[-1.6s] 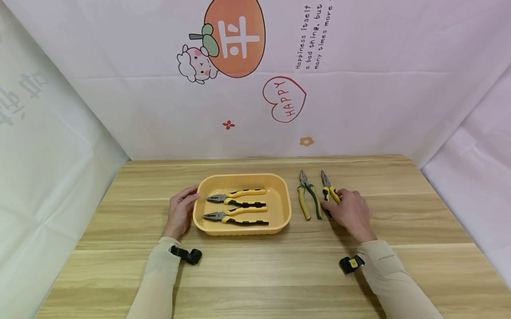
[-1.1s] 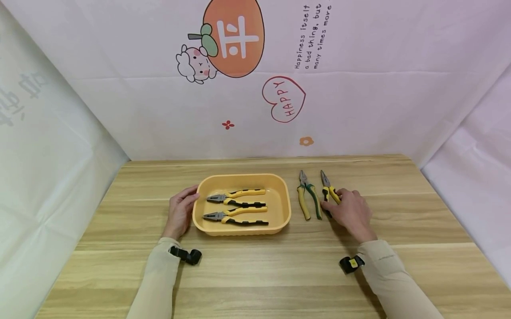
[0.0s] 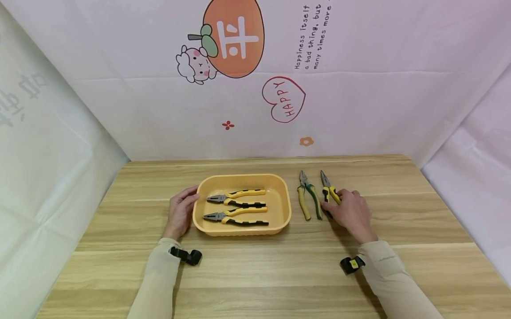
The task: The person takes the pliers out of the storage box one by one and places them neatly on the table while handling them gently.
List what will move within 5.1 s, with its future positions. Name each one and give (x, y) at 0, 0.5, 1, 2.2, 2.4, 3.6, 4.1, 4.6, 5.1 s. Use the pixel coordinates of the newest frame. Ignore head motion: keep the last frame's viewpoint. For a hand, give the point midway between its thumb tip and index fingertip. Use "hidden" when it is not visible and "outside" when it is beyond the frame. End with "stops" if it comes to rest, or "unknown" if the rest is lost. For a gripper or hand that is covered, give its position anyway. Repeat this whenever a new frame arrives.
right hand: (335, 199) (335, 199) (336, 199) (336, 199) (336, 199) (329, 190) (312, 187) (290, 192) (272, 197)

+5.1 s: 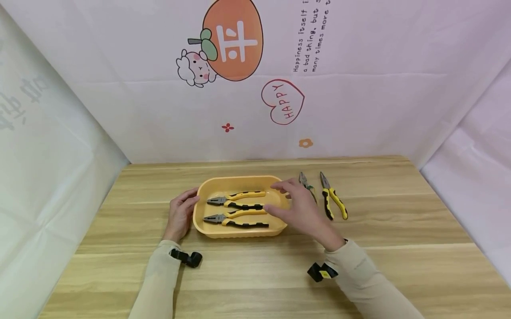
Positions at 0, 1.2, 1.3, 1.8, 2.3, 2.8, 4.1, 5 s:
right hand: (272, 198) (249, 207) (248, 207) (244, 209) (242, 214) (242, 217) stops

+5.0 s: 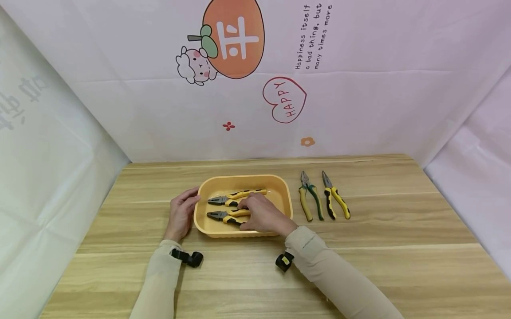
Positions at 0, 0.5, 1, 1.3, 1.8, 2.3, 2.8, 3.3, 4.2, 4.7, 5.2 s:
yellow and black combination pliers: (234, 218) (235, 217) (235, 216) (236, 216) (237, 214) (236, 208) (241, 202) (247, 197) (262, 191) (280, 187) (296, 184)
right hand: (242, 219) (242, 217) (241, 216) (240, 217) (241, 215) (242, 210) (247, 205) (252, 201) (267, 194) (283, 189) (301, 185)

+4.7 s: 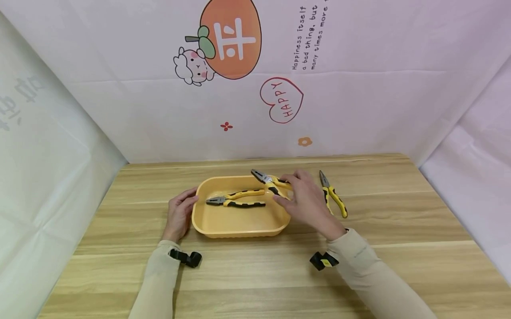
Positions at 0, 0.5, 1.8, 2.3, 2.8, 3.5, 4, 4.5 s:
yellow and black combination pliers: (277, 186) (294, 184) (322, 180) (333, 180) (343, 182) (350, 186) stops
right hand: (281, 189) (298, 185) (327, 181) (338, 182) (346, 183) (354, 187) stops

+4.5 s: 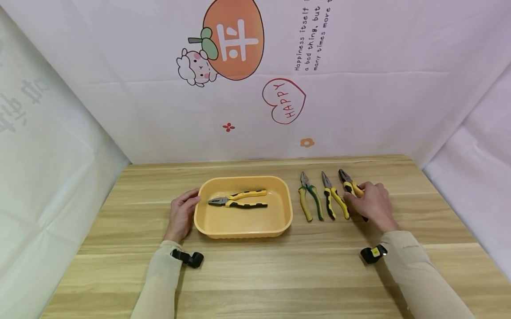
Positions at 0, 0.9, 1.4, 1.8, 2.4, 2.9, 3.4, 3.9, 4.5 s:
right hand: (358, 191) (356, 191) (356, 191) (356, 191) (355, 191) (355, 192) (357, 188) (354, 182) (346, 181)

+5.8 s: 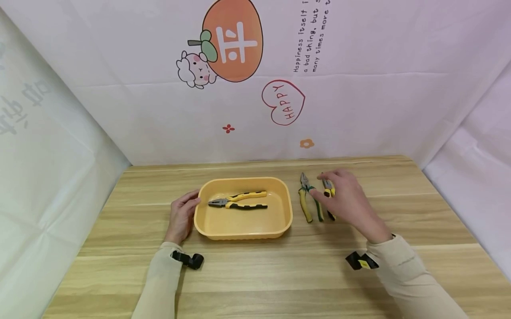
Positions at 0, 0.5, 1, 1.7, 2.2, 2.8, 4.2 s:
right hand: (320, 186) (309, 186) (293, 193) (273, 198) (263, 200) (255, 201) (244, 202)

